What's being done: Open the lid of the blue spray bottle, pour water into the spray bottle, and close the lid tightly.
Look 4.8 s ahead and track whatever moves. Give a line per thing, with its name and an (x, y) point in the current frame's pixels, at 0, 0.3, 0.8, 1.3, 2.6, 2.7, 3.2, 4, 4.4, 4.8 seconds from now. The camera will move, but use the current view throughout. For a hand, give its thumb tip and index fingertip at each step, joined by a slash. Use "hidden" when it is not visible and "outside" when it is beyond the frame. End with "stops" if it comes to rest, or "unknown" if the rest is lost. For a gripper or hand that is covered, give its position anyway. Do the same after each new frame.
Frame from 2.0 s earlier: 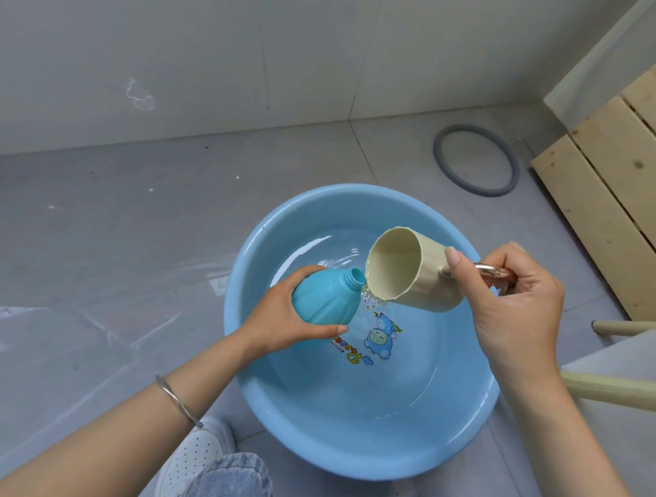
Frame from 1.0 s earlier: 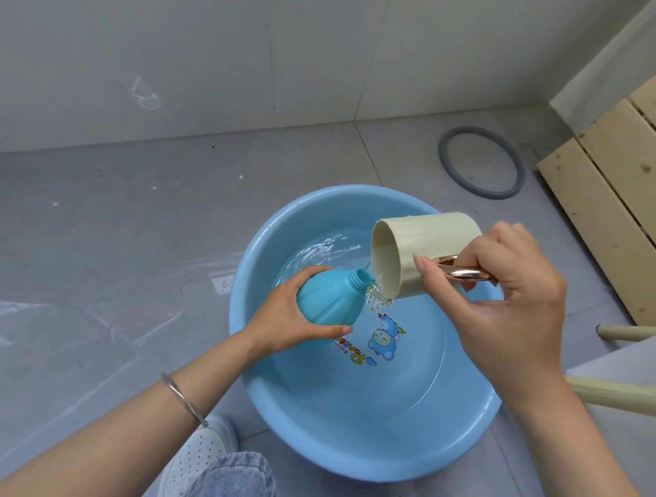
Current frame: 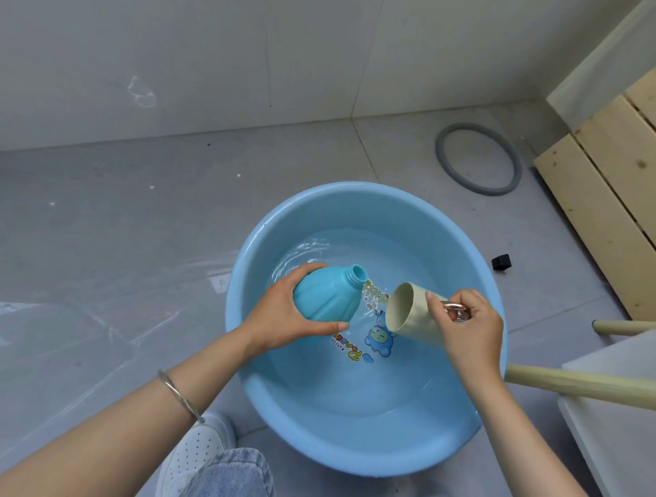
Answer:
cream mug with metal handle: (417, 313) (414, 325) (408, 319) (421, 279) (420, 251) (418, 248) (412, 240) (419, 318) (422, 306) (421, 254)
right hand: (430, 294)/(454, 320) (422, 308)/(443, 331) (427, 298)/(447, 327) (473, 259)/(491, 300) (427, 249)/(460, 279) (420, 250)/(458, 282) (407, 256)/(442, 286) (423, 304)/(449, 323) (437, 291)/(462, 318) (448, 255)/(481, 291)

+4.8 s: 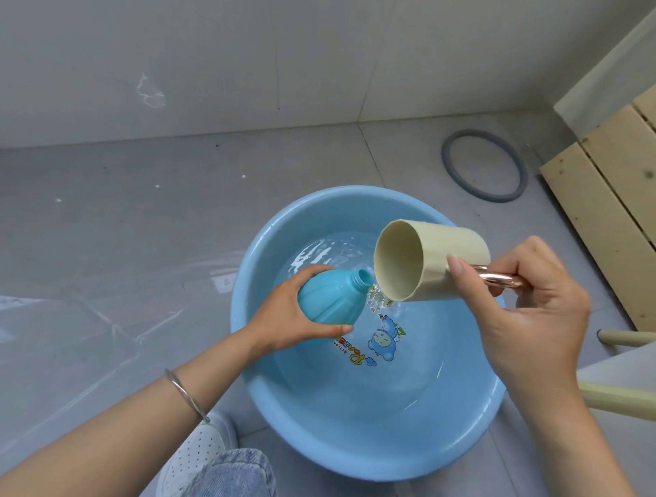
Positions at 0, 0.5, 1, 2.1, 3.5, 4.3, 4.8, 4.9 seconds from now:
cream mug with metal handle: (428, 260) (418, 248) (411, 245) hidden hidden hidden hidden hidden
right hand: (454, 261)/(486, 297) (415, 262)/(447, 294) (413, 263)/(444, 297) unknown

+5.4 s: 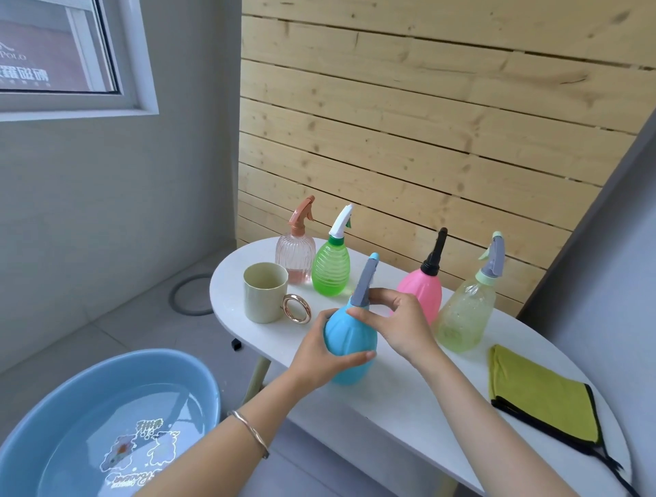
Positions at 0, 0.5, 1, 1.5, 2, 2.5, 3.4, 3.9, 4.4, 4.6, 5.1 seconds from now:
blue spray bottle body: (351, 342) (349, 343) (363, 349) (374, 351) (386, 359) (398, 361) (371, 298) (368, 279) (366, 278) (366, 277) (372, 270)
grey and blue spray head: (365, 281) (365, 283) (385, 289) (400, 294) (408, 298) (417, 295) (399, 235) (385, 233) stops
left hand: (373, 356)/(346, 314) (375, 360)/(342, 307) (369, 339)/(351, 325) (394, 352)/(363, 321) (405, 363)/(371, 323) (409, 376)/(387, 333) (382, 304)/(357, 263) (351, 280)/(323, 251) (355, 282)/(323, 247) (355, 281)/(324, 249) (378, 281)/(346, 244)
right hand: (350, 308)/(353, 295) (348, 307)/(352, 292) (363, 310)/(371, 297) (374, 312)/(387, 303) (384, 320)/(391, 302) (398, 320)/(399, 304) (374, 255)/(379, 246) (367, 249)/(372, 242) (368, 247)/(373, 239) (367, 248)/(372, 242) (421, 266)/(447, 240)

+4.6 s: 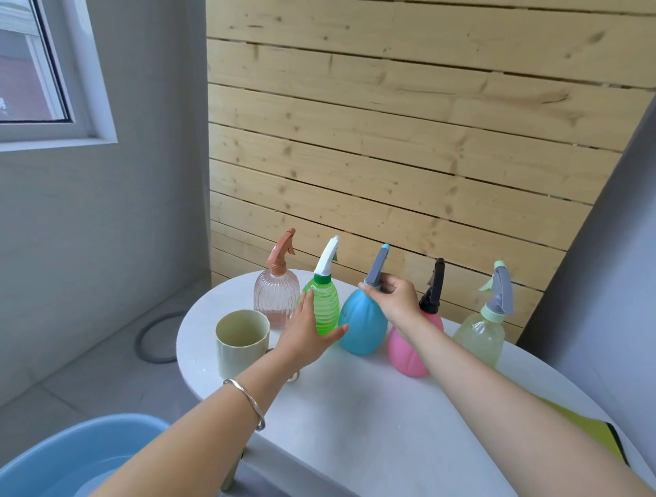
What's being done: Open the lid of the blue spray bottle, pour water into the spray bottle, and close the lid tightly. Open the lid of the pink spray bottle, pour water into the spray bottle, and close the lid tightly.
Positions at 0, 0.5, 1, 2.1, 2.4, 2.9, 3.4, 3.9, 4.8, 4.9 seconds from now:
pink spray bottle body: (411, 348) (411, 348) (416, 348) (400, 381) (402, 387) (380, 396) (382, 406) (367, 427) (310, 430) (308, 430)
black spray head: (434, 286) (434, 286) (437, 286) (405, 227) (403, 225) (383, 248) (391, 265) (469, 196) (361, 384) (362, 382)
left hand: (349, 324)/(310, 286) (375, 325)/(336, 281) (413, 356)/(365, 302) (354, 298)/(384, 324) (399, 334)/(372, 300) (377, 338)/(367, 314) (393, 339)/(382, 318) (386, 377)/(370, 348) (325, 388)/(316, 362) (323, 391)/(314, 364)
right hand: (359, 284)/(364, 275) (424, 305)/(450, 273) (413, 299)/(419, 299) (418, 257)/(385, 255) (400, 255)/(389, 255) (390, 272)/(375, 271) (385, 287)/(381, 280) (483, 222)/(463, 208) (363, 411)/(365, 395) (362, 416)/(365, 399)

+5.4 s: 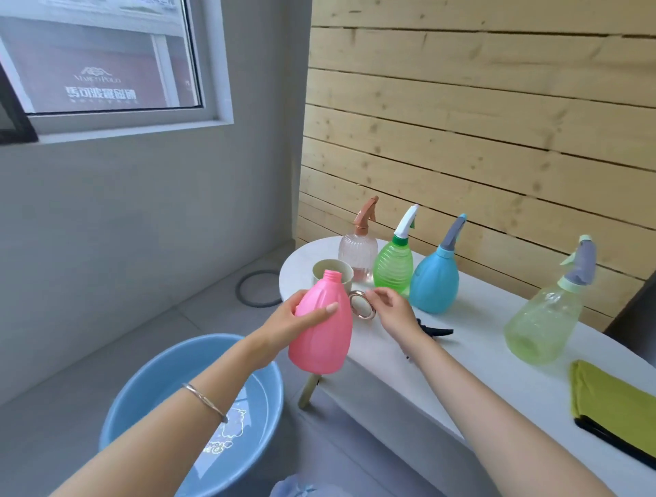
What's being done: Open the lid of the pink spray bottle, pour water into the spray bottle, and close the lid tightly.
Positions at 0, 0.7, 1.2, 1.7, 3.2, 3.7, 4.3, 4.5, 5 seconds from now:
cream mug with metal handle: (334, 274) (168, 313) (179, 374) (166, 387) (140, 362) (134, 363) (129, 362) (123, 361) (118, 360)
pink spray bottle body: (322, 325) (152, 358) (139, 405) (143, 414) (164, 412) stops
left hand: (334, 308)/(327, 295) (160, 340)/(163, 332) (148, 390)/(145, 382) (149, 403)/(148, 394) (176, 415)/(169, 392) (176, 416)/(168, 393) stops
right hand: (365, 289)/(366, 293) (248, 303)/(254, 324) (224, 369)/(238, 377) (200, 392)/(211, 398) (213, 348)/(224, 356) (203, 350)/(215, 360) (199, 350)/(215, 356) (193, 349)/(210, 355) (186, 349)/(206, 356)

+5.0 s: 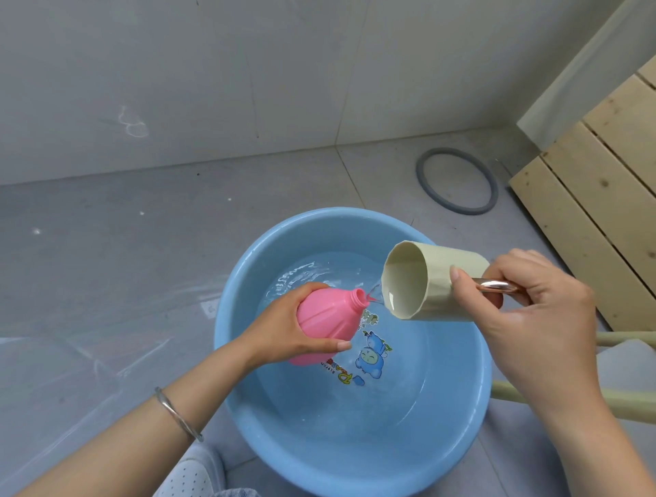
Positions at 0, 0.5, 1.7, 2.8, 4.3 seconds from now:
cream mug with metal handle: (433, 282) (428, 273) (399, 324) (396, 298) (407, 284)
pink spray bottle body: (328, 323) (331, 324) (312, 324) (313, 325) (317, 328)
left hand: (349, 347)/(336, 292) (352, 348)/(340, 294) (336, 335)/(321, 292) (334, 342)/(320, 292) (338, 352)/(323, 295)
right hand: (457, 271)/(491, 309) (439, 274)/(479, 311) (407, 300)/(417, 325) (451, 284)/(463, 319) (428, 282)/(458, 318)

